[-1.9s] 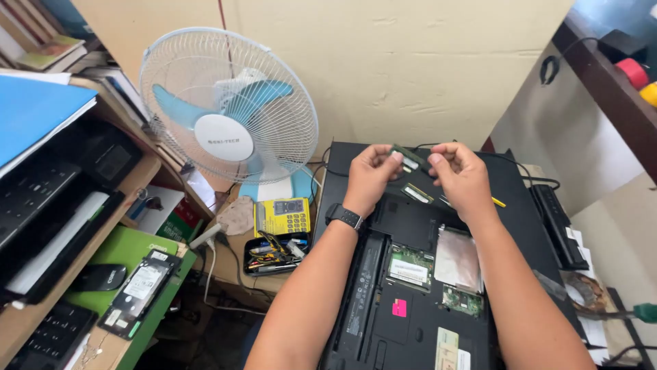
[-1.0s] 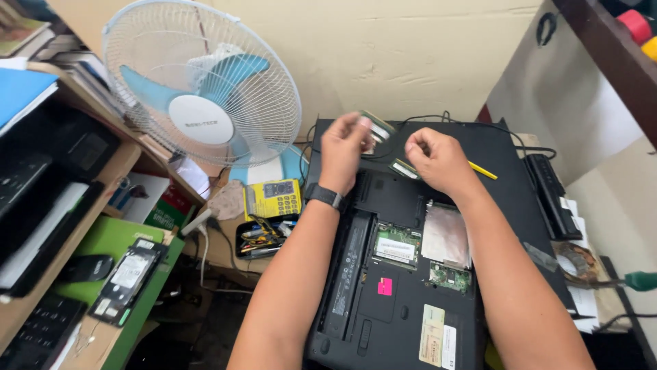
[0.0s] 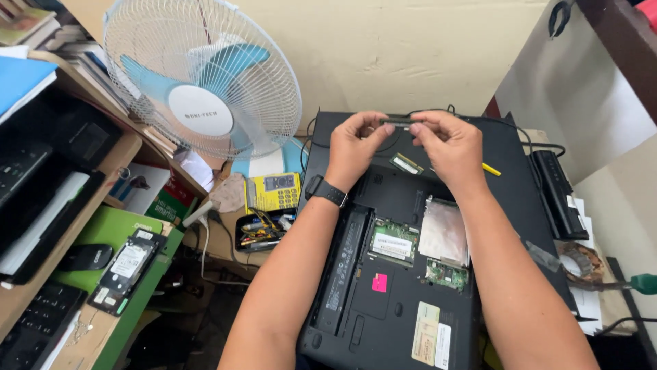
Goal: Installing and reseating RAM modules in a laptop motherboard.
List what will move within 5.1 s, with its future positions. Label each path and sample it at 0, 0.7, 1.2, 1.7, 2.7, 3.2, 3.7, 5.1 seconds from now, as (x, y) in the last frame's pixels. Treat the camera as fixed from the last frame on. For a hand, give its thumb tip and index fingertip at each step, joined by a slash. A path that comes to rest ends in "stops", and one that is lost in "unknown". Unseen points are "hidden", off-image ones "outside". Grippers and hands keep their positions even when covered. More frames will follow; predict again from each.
green RAM module: (398, 122) (391, 125) (395, 127) (408, 128) (407, 155) stops
small yellow-handled brush: (488, 169) (488, 169) (488, 169) (466, 159) (436, 146) (444, 150) (443, 149) (449, 111)
left hand: (391, 127)/(384, 119) (375, 124)/(376, 118) (382, 129)/(381, 119) (374, 126)/(379, 118) (385, 213)/(394, 215) unknown
right hand: (416, 127)/(415, 117) (406, 132)/(405, 122) (411, 133)/(410, 125) (427, 133)/(425, 124) (450, 130)/(443, 123) (449, 134)/(446, 132) (448, 146)/(450, 141) (449, 112)/(441, 103)

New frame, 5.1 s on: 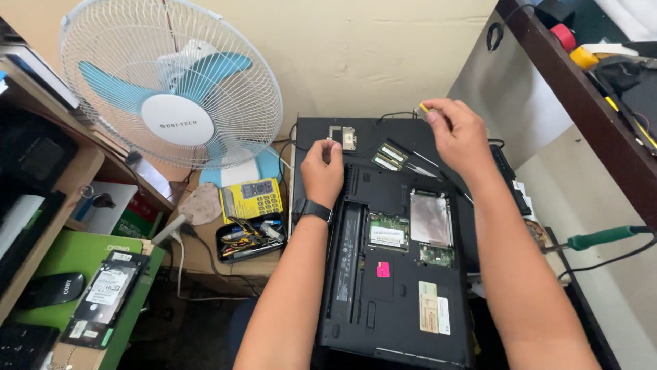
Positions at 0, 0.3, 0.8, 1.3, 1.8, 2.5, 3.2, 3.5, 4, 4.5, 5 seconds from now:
small yellow-handled brush: (434, 116) (422, 215) (418, 235) (413, 240) (411, 244) (416, 243) (410, 232) (410, 237) (416, 244) (442, 229) (400, 241)
right hand: (430, 117)/(423, 109) (420, 213)/(410, 207) (420, 236)/(410, 232) (419, 240)/(407, 239) (417, 246)/(412, 250) (419, 242)/(411, 244) (414, 239)/(404, 238) (413, 240)/(404, 242) (419, 245)/(410, 245) (439, 231)/(433, 223) (408, 244)/(396, 234)

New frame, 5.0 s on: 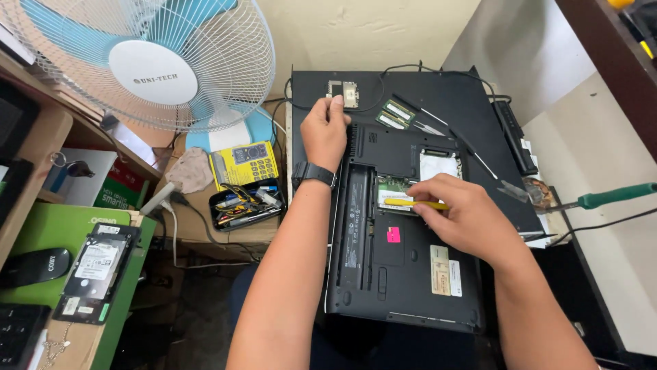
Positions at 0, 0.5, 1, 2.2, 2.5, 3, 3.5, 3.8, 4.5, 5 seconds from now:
small yellow-handled brush: (413, 202) (418, 202) (442, 202) (428, 202) (434, 205) (442, 206) (426, 196) (411, 200) (419, 191) (434, 202)
right hand: (420, 205)/(408, 195) (427, 208)/(419, 205) (447, 205)/(438, 205) (434, 206)/(426, 207) (442, 206)/(433, 209) (450, 207)/(440, 207) (433, 199)/(421, 196) (417, 201)/(410, 202) (422, 195)/(416, 197) (437, 201)/(432, 205)

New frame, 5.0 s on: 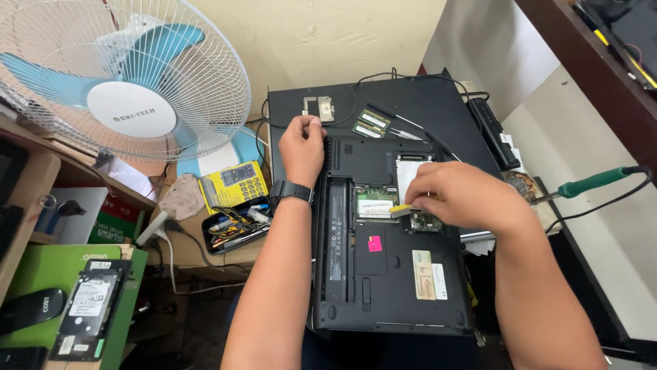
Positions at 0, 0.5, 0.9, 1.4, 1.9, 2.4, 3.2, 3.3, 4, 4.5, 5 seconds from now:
small yellow-handled brush: (412, 205) (409, 205) (390, 196) (389, 203) (387, 205) (400, 205) (500, 125) (489, 116) (447, 106) (460, 111) (462, 107)
left hand: (314, 122)/(319, 124) (314, 122)/(320, 123) (315, 121)/(320, 123) (314, 121)/(319, 122) (314, 121)/(320, 123) (315, 120)/(321, 122) (317, 125)/(309, 117) (319, 124)/(310, 117) (305, 122)/(294, 106) (306, 122)/(302, 112) (308, 122)/(305, 112)
right hand: (414, 203)/(410, 207) (414, 200)/(410, 206) (399, 196)/(392, 200) (395, 201)/(389, 205) (395, 202)/(389, 207) (413, 200)/(408, 206) (502, 129)/(495, 121) (489, 117)/(485, 108) (446, 105)/(443, 99) (447, 104)/(448, 108) (450, 110)/(452, 100)

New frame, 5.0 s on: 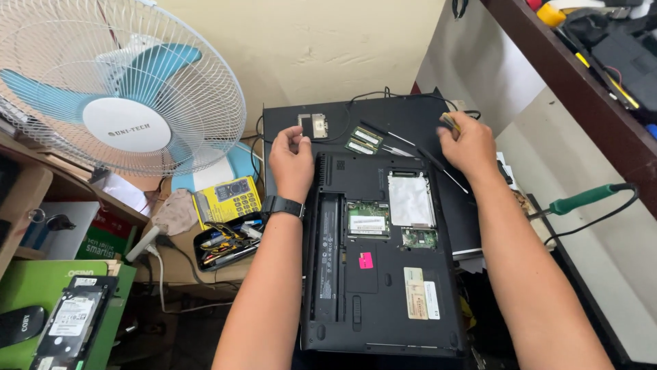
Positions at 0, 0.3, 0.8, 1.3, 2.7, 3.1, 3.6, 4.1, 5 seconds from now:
small yellow-handled brush: (453, 126) hidden hidden hidden (435, 132) (431, 133) (429, 137) (427, 136) (432, 132)
left hand: (303, 140)/(300, 130) (303, 140)/(300, 131) (301, 141)/(299, 132) (300, 141)/(298, 131) (306, 142)/(306, 133) (305, 142)/(304, 131) (341, 213)/(336, 183) (347, 209)/(330, 171) (342, 210)/(328, 180)
right hand: (441, 129)/(443, 120) (436, 133)/(442, 118) (438, 121)/(437, 124) (435, 123)/(434, 123) (437, 129)/(436, 124) (432, 129)/(432, 124) (427, 132)/(426, 130) (427, 131)/(425, 130) (430, 135)/(426, 123)

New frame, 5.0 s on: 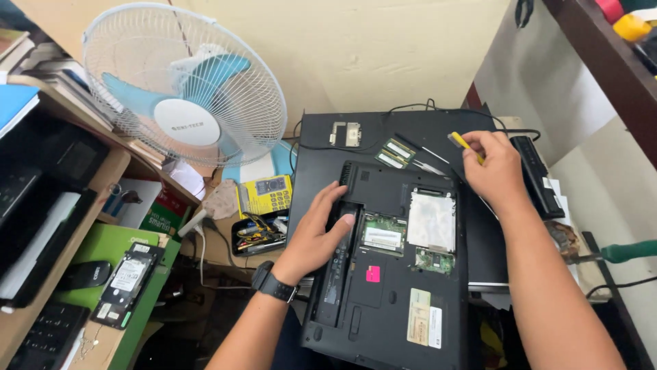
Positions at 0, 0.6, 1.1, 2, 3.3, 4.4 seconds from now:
small yellow-handled brush: (470, 149) (387, 239) (385, 242) (395, 239) (410, 248) (387, 235)
left hand: (353, 219)/(346, 188) (335, 213)/(339, 190) (336, 213)/(337, 189) (337, 212)/(338, 189) (338, 229)/(334, 203) (335, 227)/(333, 202)
right hand: (467, 152)/(464, 139) (395, 242)/(388, 240) (394, 245)/(391, 246) (400, 240)/(398, 243) (420, 247)/(416, 249) (392, 238)/(386, 244)

